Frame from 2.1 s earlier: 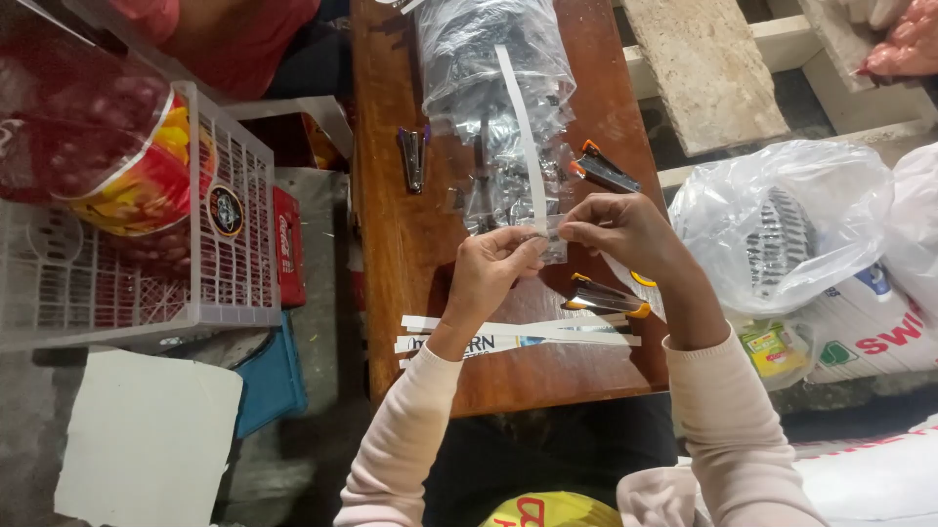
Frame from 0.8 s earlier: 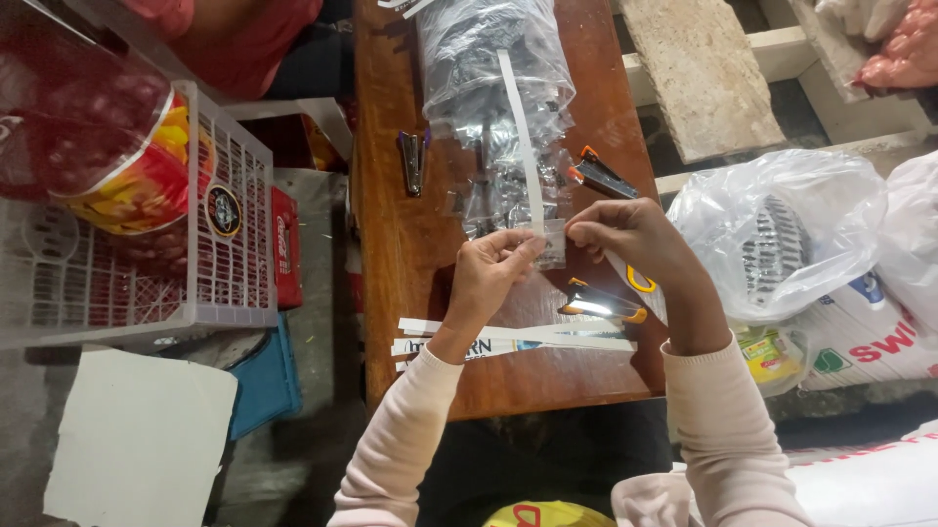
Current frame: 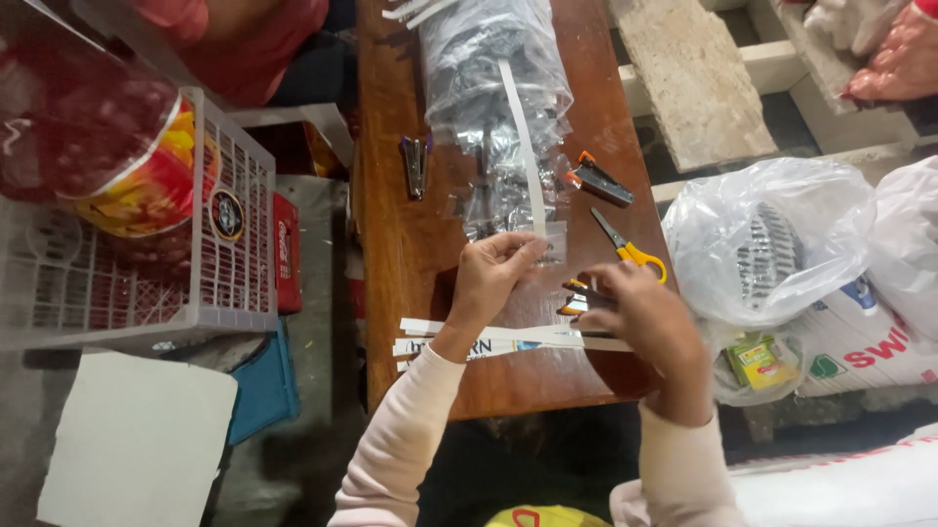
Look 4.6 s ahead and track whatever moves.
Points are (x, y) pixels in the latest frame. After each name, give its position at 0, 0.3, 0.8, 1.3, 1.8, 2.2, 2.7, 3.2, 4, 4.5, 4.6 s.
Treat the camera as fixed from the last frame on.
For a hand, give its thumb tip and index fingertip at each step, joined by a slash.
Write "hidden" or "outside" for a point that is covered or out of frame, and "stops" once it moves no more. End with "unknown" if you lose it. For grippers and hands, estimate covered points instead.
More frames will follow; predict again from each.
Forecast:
white paper strip: (526, 146) (536, 152) (553, 139) (566, 125) (587, 114) (591, 120) (622, 126) (528, 134) (393, 110) (418, 107) (421, 102)
yellow and black stapler: (589, 300) (604, 282) (631, 243) (624, 243) (598, 254) (592, 255) (584, 257) (594, 268) (583, 303) stops
small clear plastic packet: (548, 244) (554, 251) (564, 257) (568, 260) (566, 261) (563, 261) (562, 262) (537, 235) (475, 202) (489, 205) (491, 207)
left hand: (546, 246)/(541, 240) (550, 251)/(548, 242) (555, 257)/(555, 246) (560, 262)/(565, 250) (556, 263)/(565, 252) (554, 263)/(561, 252) (552, 263)/(562, 251) (530, 236)/(529, 229) (462, 208)/(459, 195) (476, 213)/(472, 200) (479, 214)/(476, 201)
right hand: (584, 328)/(587, 279) (596, 296)/(594, 270) (603, 269)/(600, 227) (593, 277)/(593, 233) (564, 283)/(568, 253) (562, 278)/(575, 261) (555, 276)/(564, 255) (576, 290)/(576, 258) (535, 231)/(540, 202) (533, 214)/(541, 200) (542, 201)/(547, 195)

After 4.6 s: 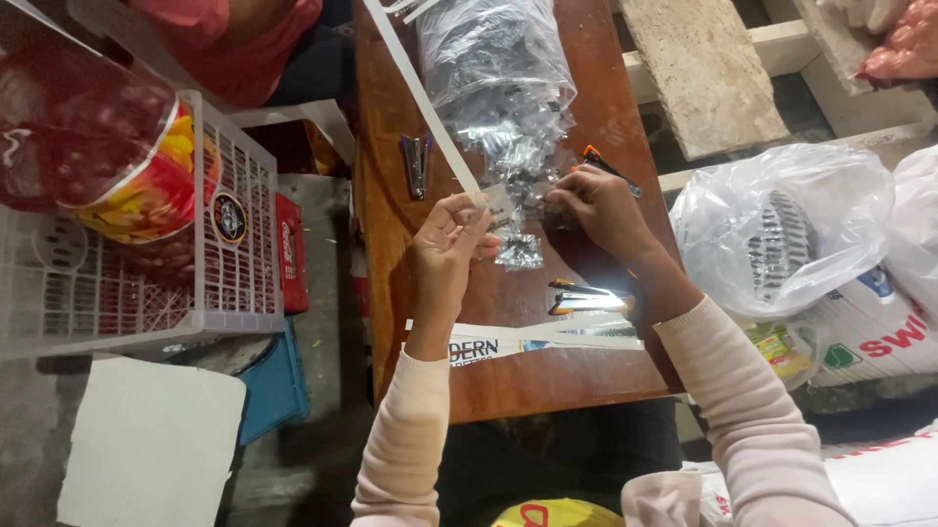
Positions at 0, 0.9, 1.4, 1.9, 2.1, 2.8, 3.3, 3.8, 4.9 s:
white paper strip: (419, 98) (536, 146) (532, 134) (555, 129) (556, 123) (551, 145) (547, 143) (546, 143) (534, 138)
small clear plastic packet: (495, 205) (557, 255) stops
small clear plastic packet: (544, 201) (564, 224) (551, 237) (554, 239) (550, 238) (556, 233) (557, 238) (555, 239) (557, 231)
left hand: (483, 213)/(479, 199) (554, 253)/(549, 232) (552, 261)/(550, 241) (548, 261)/(553, 240) (543, 239)/(553, 242) (556, 255)/(554, 242) (553, 252)/(548, 243) (557, 252)/(551, 240) (555, 251)/(549, 235)
right hand: (547, 195)/(552, 189) (566, 208)/(566, 208) (556, 211)/(555, 215) (556, 218)/(560, 220) (551, 223)/(556, 224) (559, 213)/(562, 221) (562, 217)/(564, 222) (563, 218)/(568, 224) (563, 214)/(565, 208)

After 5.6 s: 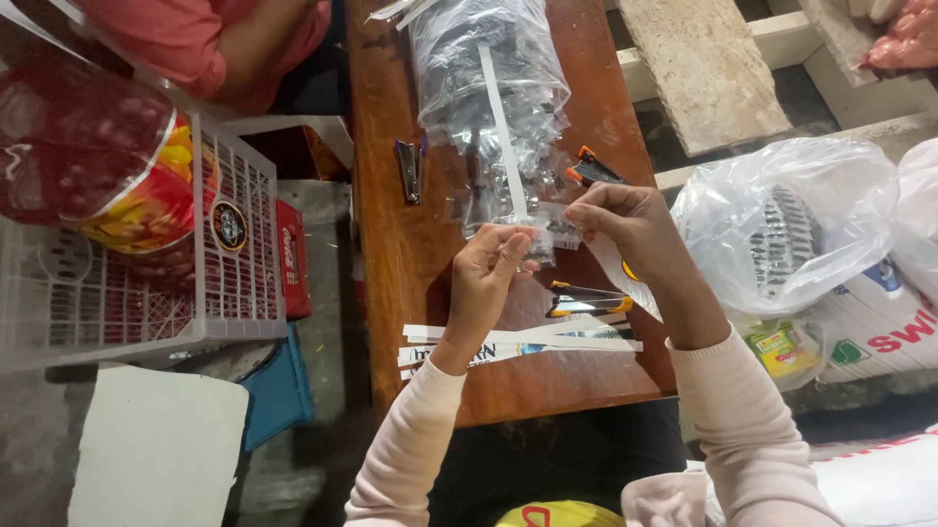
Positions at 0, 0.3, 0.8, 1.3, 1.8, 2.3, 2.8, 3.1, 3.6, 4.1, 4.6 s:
white paper strip: (504, 139) (539, 143) (522, 146) (535, 148) (539, 132) (526, 145) (538, 146) (536, 124) (521, 146) stops
small clear plastic packet: (538, 252) (552, 256) (554, 262) (560, 267) hidden hidden hidden hidden hidden hidden hidden
small clear plastic packet: (557, 225) (557, 231) (556, 236) (555, 245) (548, 253) (542, 250) (549, 254) (548, 256) (542, 246) stops
left hand: (522, 237)/(532, 234) (534, 245)/(546, 241) (550, 259)/(510, 199) (552, 269)/(540, 213) (543, 249)/(542, 236) (539, 244)/(538, 235) (549, 247)/(545, 234) (549, 248)/(542, 236) (541, 242)/(535, 232) (533, 241)/(532, 235) (535, 238)/(532, 231)
right hand: (570, 212)/(571, 220) (571, 218)/(571, 226) (565, 219)/(564, 219) (558, 229)/(558, 228) (552, 229)/(554, 232) (558, 226)/(558, 222) (541, 233)/(542, 230) (543, 229)/(545, 234) (571, 218)/(561, 232) (560, 234)/(558, 233) (564, 327)/(569, 277)

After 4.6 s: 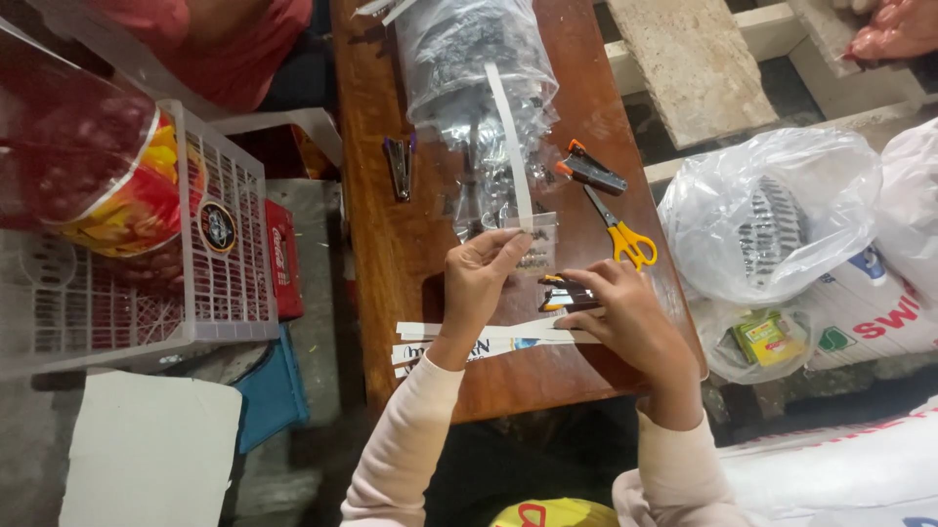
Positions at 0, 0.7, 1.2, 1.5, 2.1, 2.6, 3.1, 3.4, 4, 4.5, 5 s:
white paper strip: (513, 146) (528, 148) (537, 142) (542, 147) (548, 152) (525, 149) (532, 136) (540, 134) (568, 106) (631, 114) (641, 118)
yellow and black stapler: (573, 294) (573, 294) (573, 294) (573, 294) (573, 294) (573, 294) (623, 248) (618, 240) (590, 256) (581, 255) (581, 245)
small clear plastic packet: (536, 240) (546, 243) (555, 253) (556, 255) (560, 258) (544, 246) (551, 252) (555, 256) stops
left hand: (530, 234)/(527, 227) (538, 240)/(537, 235) (548, 247)/(546, 236) (553, 253)/(549, 239) (557, 255)/(555, 243) (540, 244)/(539, 238) (542, 251)/(540, 238) (549, 256)/(543, 239) (552, 260)/(550, 247) (550, 262)/(551, 251) (545, 257)/(549, 244)
right hand: (561, 323)/(565, 273) (566, 307)/(564, 275) (579, 254)/(576, 239) (586, 243)/(580, 235) (578, 246)/(573, 243) (561, 322)/(564, 268) (608, 269)/(604, 235) (589, 269)/(589, 216) (564, 282)/(560, 241) (554, 276)/(558, 253) (554, 269)/(559, 240)

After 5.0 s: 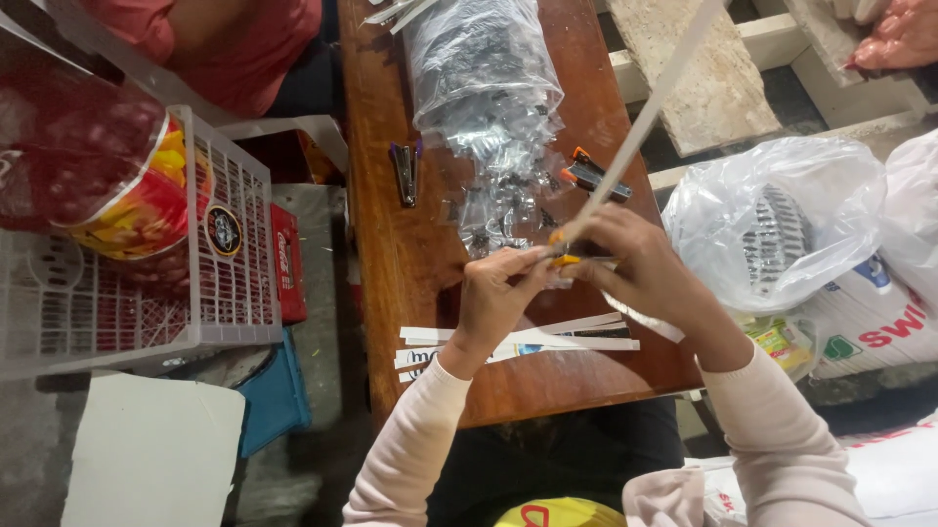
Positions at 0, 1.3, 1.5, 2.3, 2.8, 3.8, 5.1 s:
white paper strip: (642, 124) (393, 121) (386, 123) (478, 135) (490, 144) (484, 153) (499, 122)
yellow and black stapler: (583, 250) (570, 296) stops
small clear plastic packet: (555, 268) (464, 213) (463, 215) (509, 256) (522, 263) (516, 274) hidden
small clear plastic packet: hidden (506, 259) (510, 265) (513, 224) (518, 234) (513, 246) (518, 252)
left hand: (547, 262)/(551, 249) (446, 213)/(444, 206) (446, 215)/(441, 206) (504, 240)/(490, 211) (517, 255)/(507, 215) (470, 221)/(501, 225) (516, 239)/(511, 230)
right hand: (557, 274)/(561, 245) (502, 259)/(508, 240) (500, 251)/(505, 245) (524, 207)/(519, 198) (507, 217)/(512, 200) (514, 220)/(523, 219) (510, 226)/(513, 224)

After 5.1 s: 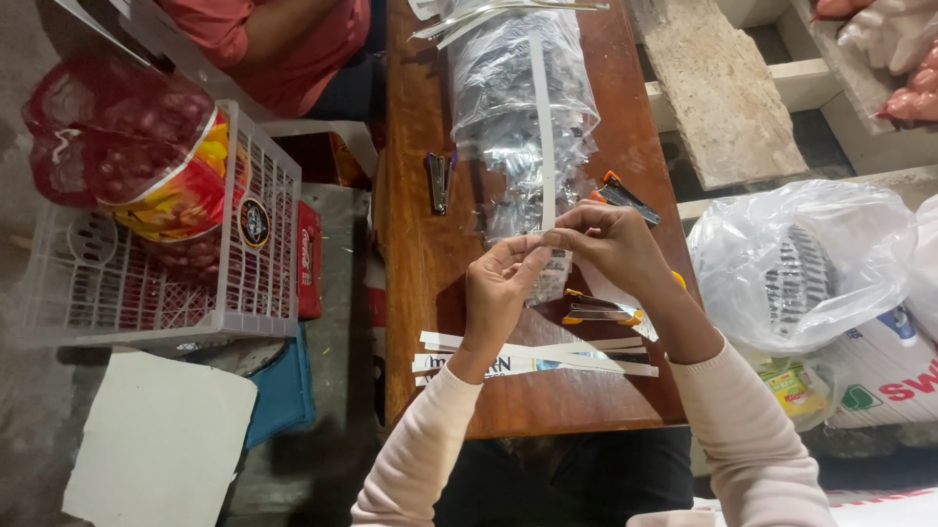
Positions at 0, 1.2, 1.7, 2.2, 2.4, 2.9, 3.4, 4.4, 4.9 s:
white paper strip: (545, 136) (530, 143) (527, 143) (527, 146) (530, 148) (531, 151) (520, 153) (582, 126) (612, 124)
yellow and black stapler: (601, 309) (601, 309) (601, 309) (601, 309) (601, 309) (601, 309) (585, 309) (637, 253) (604, 267)
small clear plastic packet: (551, 263) (548, 258) (548, 258) (546, 259) (550, 260) (552, 260) (547, 256) (572, 271) (570, 269)
left hand: (551, 251)/(546, 242) (549, 248)/(546, 241) (549, 247)/(544, 238) (548, 247)/(545, 238) (551, 247)/(548, 238) (553, 250)/(550, 241) (544, 239)/(540, 231) (573, 268)/(573, 254) (565, 272)/(570, 258)
right hand: (545, 238)/(548, 236) (572, 219)/(567, 233) (568, 243)/(567, 247) (563, 241)/(564, 244) (566, 240)/(567, 243) (568, 239)/(568, 242) (590, 341)/(585, 292) (598, 279)/(600, 228) (569, 295)/(578, 264)

